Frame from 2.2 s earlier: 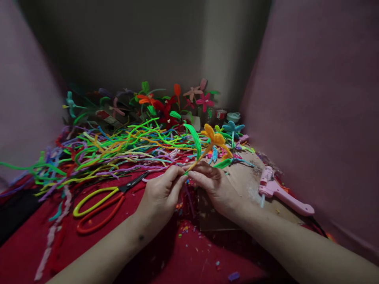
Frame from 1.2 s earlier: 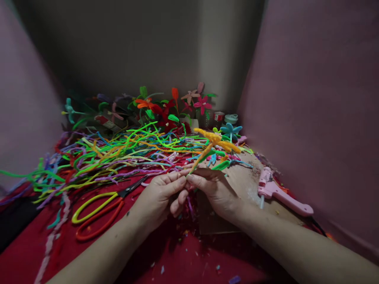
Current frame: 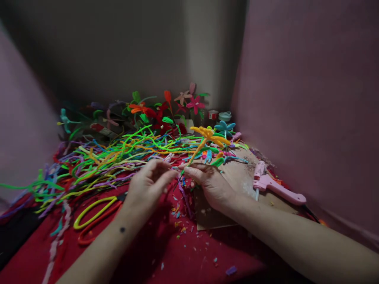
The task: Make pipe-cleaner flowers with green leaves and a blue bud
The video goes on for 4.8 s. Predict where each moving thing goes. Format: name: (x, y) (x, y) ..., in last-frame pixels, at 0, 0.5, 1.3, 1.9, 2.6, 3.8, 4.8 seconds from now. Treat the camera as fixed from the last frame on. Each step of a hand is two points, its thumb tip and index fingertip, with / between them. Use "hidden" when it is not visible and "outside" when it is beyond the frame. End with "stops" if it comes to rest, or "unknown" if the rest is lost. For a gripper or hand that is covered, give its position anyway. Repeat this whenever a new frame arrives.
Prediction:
orange pipe-cleaner flower with green leaf: (204, 142) (205, 148) (194, 142) (192, 140) (196, 145) (176, 153) (173, 155)
left hand: (175, 171)/(171, 172) (181, 181)/(184, 177) (181, 179)/(177, 186) (179, 182)/(177, 188) (179, 184)/(182, 186) (183, 184)/(179, 184) (178, 187)/(174, 172)
right hand: (184, 170)/(178, 170) (182, 173)/(175, 171) (179, 177)/(168, 175) (180, 179)/(171, 175) (181, 176)/(179, 183) (172, 195)/(174, 198) (169, 204)/(170, 210)

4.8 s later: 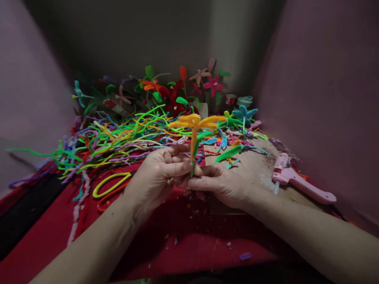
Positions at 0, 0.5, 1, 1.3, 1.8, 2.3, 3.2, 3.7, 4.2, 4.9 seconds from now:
orange pipe-cleaner flower with green leaf: (195, 133) (188, 136) (182, 131) (177, 130) (176, 134) (189, 135) (187, 148) stops
scissors with red and yellow handles: (118, 186) (118, 186) (118, 186) (118, 186) (118, 186) (118, 186) (118, 186) (123, 186) (120, 244) (165, 246)
small yellow tape roll: hidden hidden (197, 183) (199, 183) (200, 188) (210, 187) (210, 183) (211, 185) stops
left hand: (197, 167)/(192, 152) (202, 170)/(194, 153) (198, 165)/(192, 160) (196, 160)/(190, 165) (190, 158)/(186, 163) (197, 163)/(196, 166) (174, 161)/(169, 171) (124, 186)/(126, 185) (145, 261)/(153, 234) (182, 274)/(191, 266)
right hand: (187, 184)/(187, 191) (186, 183)/(187, 192) (191, 180)/(183, 187) (190, 173)/(189, 188) (190, 174)/(193, 201) (198, 179)/(194, 194) (198, 175)/(192, 180) (199, 174)/(196, 175) (201, 176)/(202, 175) (200, 177)/(204, 180)

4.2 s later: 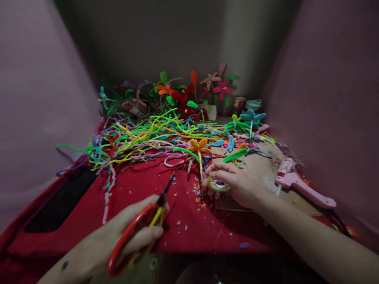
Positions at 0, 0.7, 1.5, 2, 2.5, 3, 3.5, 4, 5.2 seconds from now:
scissors with red and yellow handles: (148, 222) (182, 226) (187, 219) (180, 215) (173, 211) (180, 222) (180, 222) (180, 222) (177, 208)
small yellow tape roll: (219, 185) (219, 184) (220, 184) (220, 182) (221, 182) (221, 183) (223, 183) (226, 187) (238, 194)
left hand: (165, 237)/(169, 219) (193, 248)/(199, 244) (203, 224)/(198, 230) unknown
right hand: (209, 175)/(210, 174) (208, 176)/(211, 178) (211, 178)/(208, 180) (214, 173)/(209, 177) (217, 170)/(210, 172) (215, 173)/(206, 171) (213, 175)/(206, 172) (217, 194)/(208, 177) (200, 172)/(201, 172)

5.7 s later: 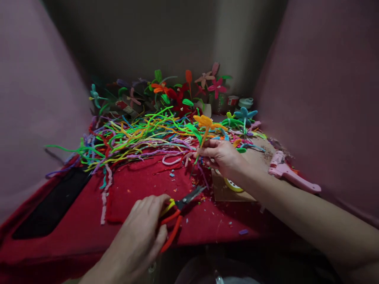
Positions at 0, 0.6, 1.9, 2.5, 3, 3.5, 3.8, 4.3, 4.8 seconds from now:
orange pipe-cleaner flower with green leaf: (205, 132) (215, 133) (231, 136) (222, 129) (206, 137) (207, 139) (218, 131) (213, 130) (248, 110)
scissors with red and yellow handles: (174, 211) hidden (141, 180) stops
left hand: (161, 218)/(167, 203) (175, 172)/(176, 167) (216, 183)/(221, 167) (205, 150)/(202, 148) (201, 144)/(197, 148) (195, 143)/(195, 148) (192, 146)/(194, 135) (193, 148)/(191, 156) (199, 156)/(199, 160)
right hand: (195, 153)/(200, 151) (207, 151)/(210, 152) (215, 152)/(220, 153) (214, 154)/(213, 151) (207, 166)/(205, 163) (207, 164)/(208, 162) (211, 156)/(211, 155) (212, 153)/(213, 155) (242, 121)/(241, 126)

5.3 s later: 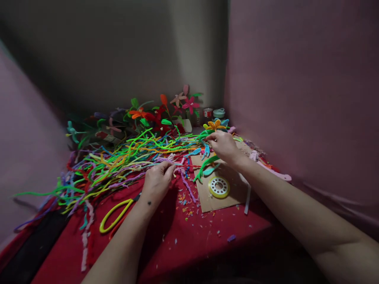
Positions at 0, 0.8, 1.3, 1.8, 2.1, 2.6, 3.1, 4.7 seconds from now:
pink hot glue gun: (265, 165) (265, 165) (265, 165) (265, 165) (265, 165) (265, 165) (258, 162) (200, 154)
blue pipe-cleaner petal: (196, 151) (196, 151) (196, 151) (196, 151) (200, 154) (200, 153) (200, 136) (173, 157)
left hand: (176, 166)/(177, 171) (188, 165)/(189, 167) (191, 152)/(193, 153) (192, 153)/(192, 155) (191, 149)/(193, 145) (197, 158)/(197, 161) (202, 142)/(197, 141) (178, 162)/(175, 162)
right hand: (211, 140)/(206, 140) (214, 164)/(207, 169) (216, 137)/(212, 139) (228, 127)/(226, 127) (226, 129)/(225, 130) (223, 132)/(220, 132) (265, 170)/(258, 155) (201, 167)/(199, 169)

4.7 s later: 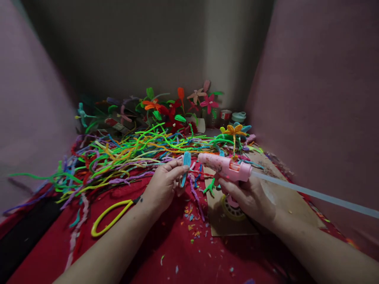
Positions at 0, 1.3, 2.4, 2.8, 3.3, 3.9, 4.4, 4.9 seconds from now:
pink hot glue gun: (230, 169) hidden hidden (229, 172) (228, 173) (227, 174) (225, 177) (223, 179)

